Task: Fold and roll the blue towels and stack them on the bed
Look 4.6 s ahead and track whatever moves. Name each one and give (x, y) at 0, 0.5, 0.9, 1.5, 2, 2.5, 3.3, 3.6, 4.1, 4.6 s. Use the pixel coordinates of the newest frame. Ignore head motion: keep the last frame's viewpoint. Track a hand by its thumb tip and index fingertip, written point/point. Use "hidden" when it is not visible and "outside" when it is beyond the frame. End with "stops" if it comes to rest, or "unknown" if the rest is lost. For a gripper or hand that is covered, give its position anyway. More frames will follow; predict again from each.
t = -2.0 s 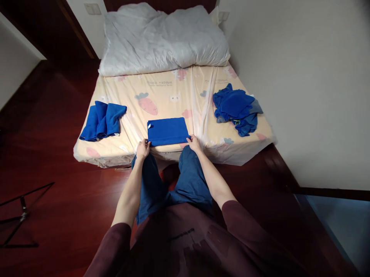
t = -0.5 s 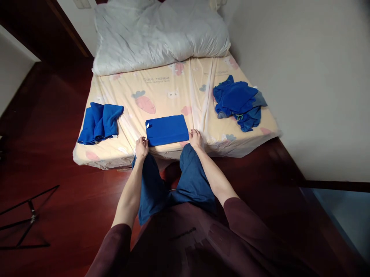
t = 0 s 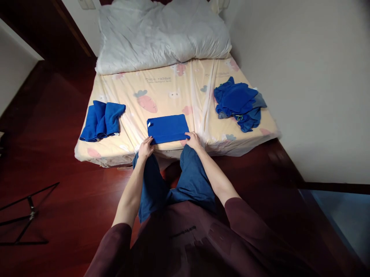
left hand: (154, 145)/(155, 138) (150, 145)/(154, 136) (149, 140)/(150, 136) (148, 140)/(148, 138) (155, 143)/(158, 142) (156, 145)/(156, 136) (149, 144)/(152, 137) (149, 140)/(148, 136) (148, 133)/(146, 133) (147, 133)/(145, 131)
right hand: (188, 139)/(184, 134) (190, 139)/(185, 132) (189, 134)/(187, 130) (188, 132)/(188, 129) (184, 136)/(181, 136) (183, 141)/(179, 133) (190, 136)/(185, 130) (187, 132)/(186, 126) (185, 124)/(186, 123) (183, 120)/(183, 122)

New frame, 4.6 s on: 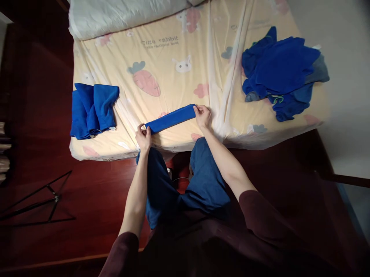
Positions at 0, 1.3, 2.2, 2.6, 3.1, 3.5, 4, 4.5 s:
blue towel: (171, 119) (174, 117) (138, 95) (105, 106) (114, 108) (113, 108) (104, 104) (104, 104)
left hand: (148, 127)/(145, 125) (162, 131)/(162, 123) (133, 123)/(132, 119) unknown
right hand: (194, 106)/(194, 108) (186, 105)/(188, 104) (104, 98)/(108, 81) (67, 112)/(62, 93) (77, 114)/(71, 98) (73, 115)/(67, 92) (185, 152)/(186, 146) (198, 164)/(195, 157)

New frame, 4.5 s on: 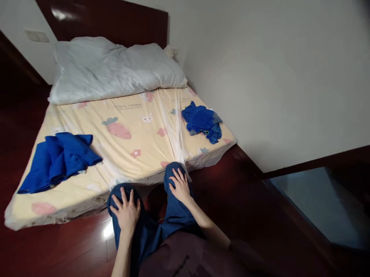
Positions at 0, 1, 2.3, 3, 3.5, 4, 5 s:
blue towel: (202, 119) (200, 116) (156, 226) (140, 229) (85, 266) outside (146, 237)
left hand: (137, 200)/(132, 190) (138, 197)/(134, 189) (136, 225)/(144, 218) (137, 244)/(139, 232) outside outside (150, 261)/(149, 243)
right hand: (171, 184)/(168, 180) (200, 126)/(202, 122) (166, 216)/(166, 218) (143, 244)/(145, 239) (140, 215)/(134, 203) (133, 222)/(130, 214) (145, 254)/(155, 243)

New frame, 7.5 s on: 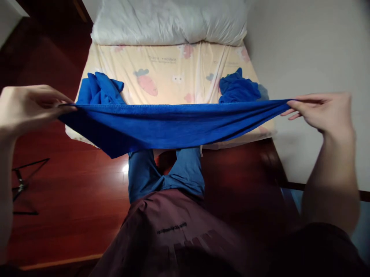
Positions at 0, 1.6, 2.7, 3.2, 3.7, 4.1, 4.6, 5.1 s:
blue towel: (176, 125) (179, 116) (174, 112) (173, 114) (172, 113) (172, 108) (170, 111) (169, 105)
right hand: (282, 103)/(288, 103) (224, 130)/(221, 129) (217, 107)/(219, 105) (215, 99)/(217, 98) (213, 94)/(214, 98) (207, 90)/(209, 89) (200, 97)/(206, 93) (177, 104)/(180, 95)

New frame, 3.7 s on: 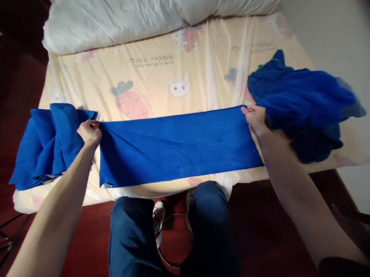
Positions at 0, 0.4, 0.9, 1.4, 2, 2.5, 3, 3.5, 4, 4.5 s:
blue towel: (176, 145) (175, 143) (172, 144) (170, 142) (172, 143) stops
left hand: (98, 123)/(97, 123) (117, 120)/(110, 112) (129, 123)/(120, 114) (160, 142)/(155, 127) (114, 166)/(101, 156) (108, 192)/(98, 181) (139, 238)/(127, 221) (138, 238)/(124, 220) (140, 235)/(125, 217) (139, 234)/(126, 216)
right hand: (240, 106)/(242, 111) (233, 105)/(235, 100) (219, 114)/(227, 105) (183, 139)/(185, 121) (241, 151)/(248, 138) (247, 166)/(255, 155) (195, 216)/(195, 200) (177, 213)/(174, 201) (175, 189)/(176, 187) (181, 174)/(177, 174)

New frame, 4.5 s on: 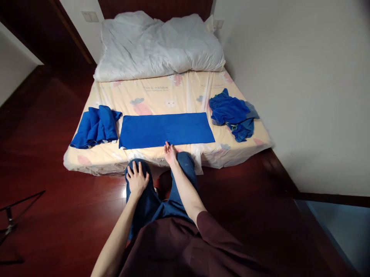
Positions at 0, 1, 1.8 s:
left hand: (146, 173)/(139, 163) (146, 172)/(140, 163) (166, 116)/(166, 117)

